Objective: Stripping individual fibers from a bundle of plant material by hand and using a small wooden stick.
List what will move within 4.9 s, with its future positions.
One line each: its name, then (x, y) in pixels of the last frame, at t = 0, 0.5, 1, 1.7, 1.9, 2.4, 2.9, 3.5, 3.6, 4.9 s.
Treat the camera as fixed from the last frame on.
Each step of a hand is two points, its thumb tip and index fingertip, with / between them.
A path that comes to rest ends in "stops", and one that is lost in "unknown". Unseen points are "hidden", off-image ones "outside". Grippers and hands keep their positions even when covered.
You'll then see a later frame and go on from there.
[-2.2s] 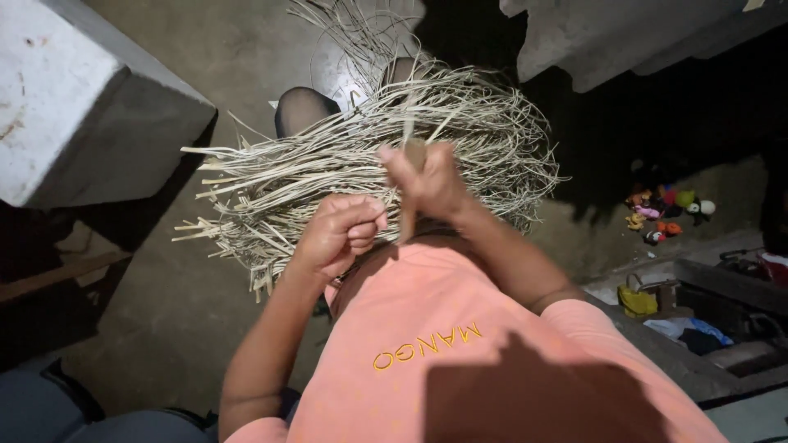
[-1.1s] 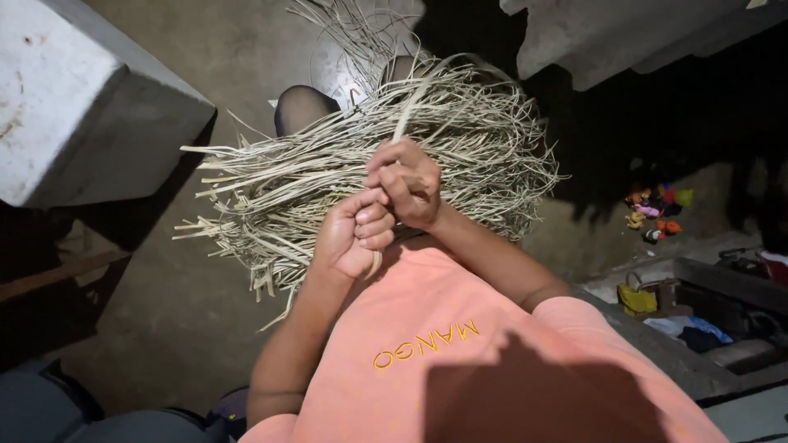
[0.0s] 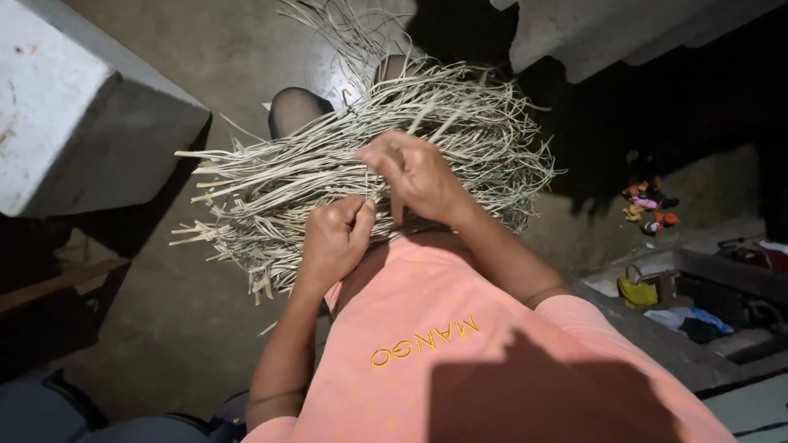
small wooden stick: (396, 191) (390, 212) (450, 135) (400, 187) (387, 205) (458, 101) (490, 160) (380, 206) (378, 213) (407, 207)
small bunch of dried fiber strands: (416, 123) (398, 145) (416, 175) (372, 149) (403, 136) (407, 161) (389, 147) (407, 141) (425, 157) (400, 147)
left hand: (370, 204)/(362, 229) (371, 211)/(365, 228) (371, 257)/(372, 275) (347, 214)/(361, 218) (354, 217)/(366, 224) (348, 253)/(358, 264) (346, 203)/(339, 219) (367, 221)/(359, 236) (366, 227)/(358, 240) (380, 216)/(388, 224)
right hand: (367, 159)/(367, 168) (358, 182)/(355, 175) (432, 86)/(446, 116) (400, 172)/(365, 154) (356, 205)/(348, 211) (449, 49)/(449, 86) (478, 132)/(456, 103) (341, 198)/(352, 195) (339, 197)/(349, 202) (382, 189)/(359, 187)

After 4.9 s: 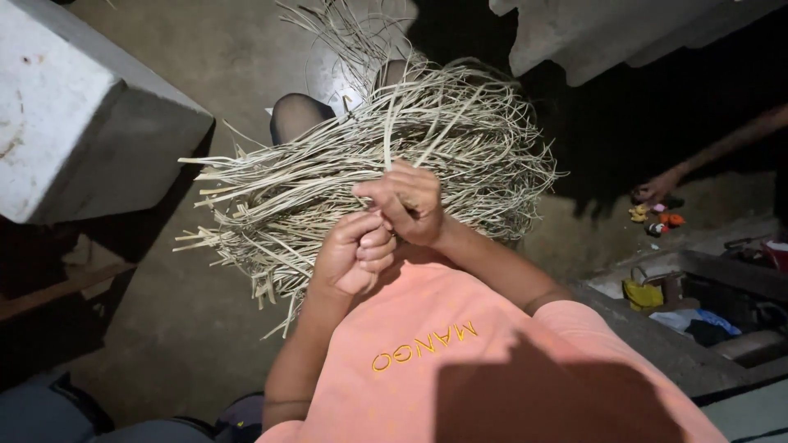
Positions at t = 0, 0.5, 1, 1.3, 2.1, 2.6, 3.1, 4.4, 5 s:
small wooden stick: (404, 209) (507, 103) (379, 214) (388, 191) (410, 138) (427, 180) (416, 186) (528, 134) (394, 197)
small bunch of dried fiber strands: (396, 150) (427, 170) (434, 152) (408, 152) (401, 142) (396, 159) (398, 161) (374, 138) (407, 143)
left hand: (377, 218)/(385, 226) (353, 248)/(359, 259) (365, 230)/(357, 240) (356, 231)/(354, 247) (379, 192)/(381, 203) (378, 184)/(387, 199) (383, 195)/(386, 198) (359, 192)/(367, 192) (385, 206)/(390, 212)
right hand: (378, 192)/(356, 190) (491, 77)/(480, 89) (348, 214)/(338, 200) (348, 174)/(348, 168) (387, 133)/(396, 126) (404, 136)/(407, 156) (379, 147)/(401, 165) (528, 71)/(506, 86) (362, 177)/(386, 183)

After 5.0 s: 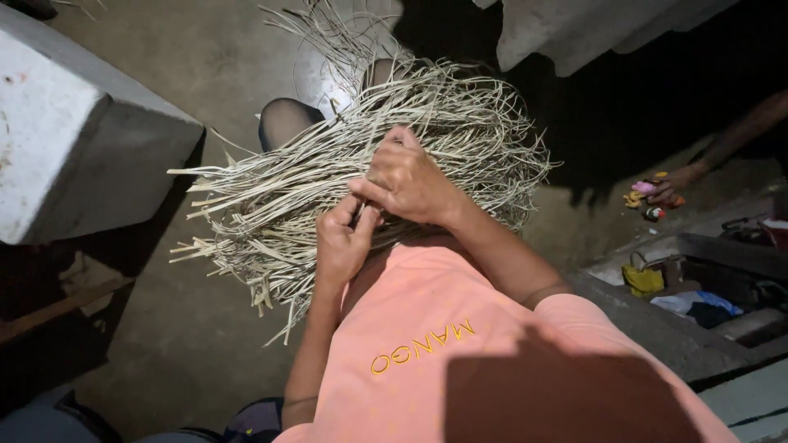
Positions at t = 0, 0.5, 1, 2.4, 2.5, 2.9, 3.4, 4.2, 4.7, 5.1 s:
small wooden stick: (382, 199) (402, 172) (453, 146) (388, 181) (406, 151) (499, 73) (379, 189) (424, 182) (420, 158) (471, 101)
small bunch of dried fiber strands: (392, 145) (395, 156) (412, 185) (397, 162) (398, 174) (420, 162) (389, 162) (382, 159) (392, 183) (368, 161)
left hand: (374, 209)/(379, 215) (386, 207)/(394, 214) (384, 250)/(386, 254) (383, 215)/(381, 232) (389, 219)/(388, 239) (350, 243)/(359, 257) (376, 219)/(374, 225) (352, 210)/(369, 223) (367, 228)/(384, 246) (316, 245)/(329, 256)
right hand: (348, 182)/(374, 186) (363, 150)/(396, 168) (436, 82)/(445, 119) (353, 157)/(386, 170) (370, 127)/(402, 148) (473, 32)/(473, 61) (348, 165)/(376, 185) (387, 170)/(399, 180) (393, 119)/(411, 145) (460, 55)/(456, 86)

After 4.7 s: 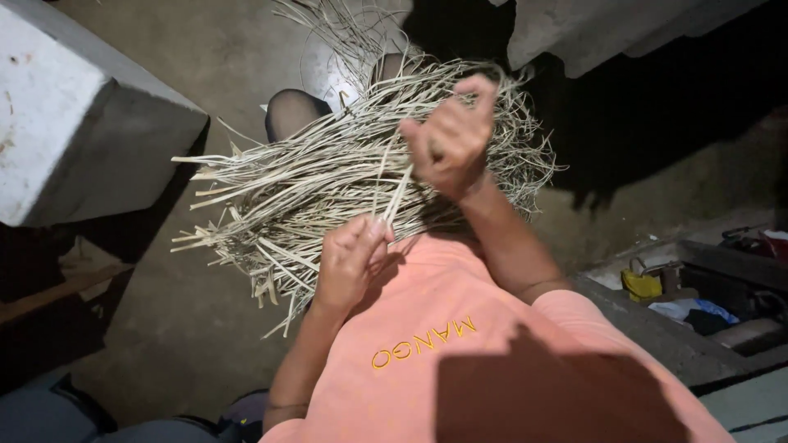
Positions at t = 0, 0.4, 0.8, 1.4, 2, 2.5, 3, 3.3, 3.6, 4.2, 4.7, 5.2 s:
small wooden stick: (432, 154) (487, 98) (399, 194) (409, 213) (515, 86) (343, 196) (532, 79) (427, 191) (409, 212) (475, 83) (424, 138) (377, 188)
small bunch of dried fiber strands: (403, 178) (380, 155) (362, 145) (382, 144) (388, 157) (391, 144) (401, 138) (395, 151) (421, 154) (401, 136) hidden hidden
small bunch of long dried fiber strands: hidden hidden hidden hidden hidden hidden hidden hidden hidden hidden (338, 181) (394, 146)
left hand: (375, 222)/(392, 241) (322, 238)/(335, 250) (351, 215)/(357, 222) (361, 216)/(363, 226) (329, 240)/(334, 254) (344, 226)/(338, 230) (291, 214)/(297, 223) (353, 200)/(351, 191) (374, 195)/(362, 179) (309, 216)/(303, 227) (248, 215)/(252, 213) (311, 217)/(315, 210)
right hand: (407, 113)/(424, 141) (479, 51)/(473, 82) (390, 187)/(358, 171) (383, 206)/(363, 197) (539, 24)/(520, 63) (322, 192)/(322, 195) (490, 45)/(504, 59) (405, 113)/(394, 146) (342, 165)/(370, 198) (446, 55)/(465, 82) (405, 129)/(399, 131) (378, 185)/(355, 185)

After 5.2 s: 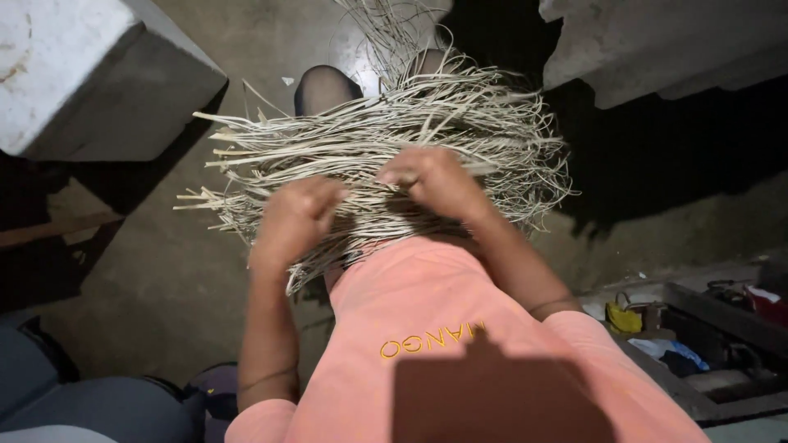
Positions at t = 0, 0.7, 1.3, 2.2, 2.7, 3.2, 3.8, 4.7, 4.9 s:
small wooden stick: (405, 181) (414, 187) (480, 201) (477, 168) (481, 129) (528, 107) (489, 123) (436, 130) (437, 132)
small bunch of long dried fiber strands: (431, 141) (472, 131) (454, 80) (523, 71) (528, 65) (509, 126) (424, 93) (417, 165) (417, 167)
left hand: (334, 200)/(340, 194) (374, 191)/(374, 186) (374, 165)/(389, 167) (438, 177)/(443, 188) (446, 182)/(445, 204) (394, 237)/(397, 246) (350, 197)/(356, 208) (423, 158)/(409, 170) (427, 158)/(409, 169)
right hand: (406, 178)/(384, 175) (402, 183)/(388, 168) (509, 122)/(471, 140) (441, 158)/(441, 165) (459, 99)/(461, 142) (550, 49)/(529, 85) (492, 63)/(487, 105) (411, 112)/(436, 135) (414, 113)/(437, 138)

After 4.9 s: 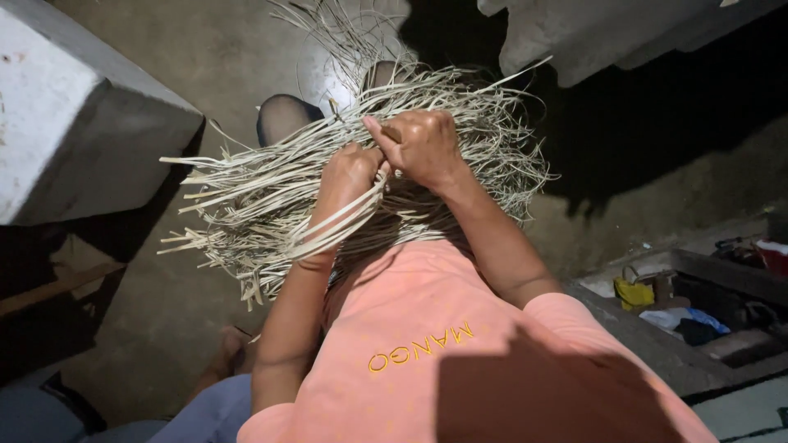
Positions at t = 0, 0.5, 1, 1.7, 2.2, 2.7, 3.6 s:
small wooden stick: (394, 140) (429, 143) (415, 125) (390, 144) (435, 136) (393, 144) (414, 137)
small bunch of long dried fiber strands: (382, 177) (376, 200) (344, 204) (358, 175) (296, 254) (356, 208) (259, 323)
left hand: (390, 167)/(376, 180) (378, 204)/(362, 224) (323, 224)/(304, 208) (386, 171)/(377, 184) (317, 251)/(320, 255) (389, 185)/(380, 171) (275, 296)/(279, 282)
right hand: (367, 126)/(396, 146) (396, 99)/(421, 134) (394, 107)/(413, 131) (367, 133)/(396, 151) (408, 84)/(426, 123) (371, 129)/(398, 148) (383, 98)/(409, 135)

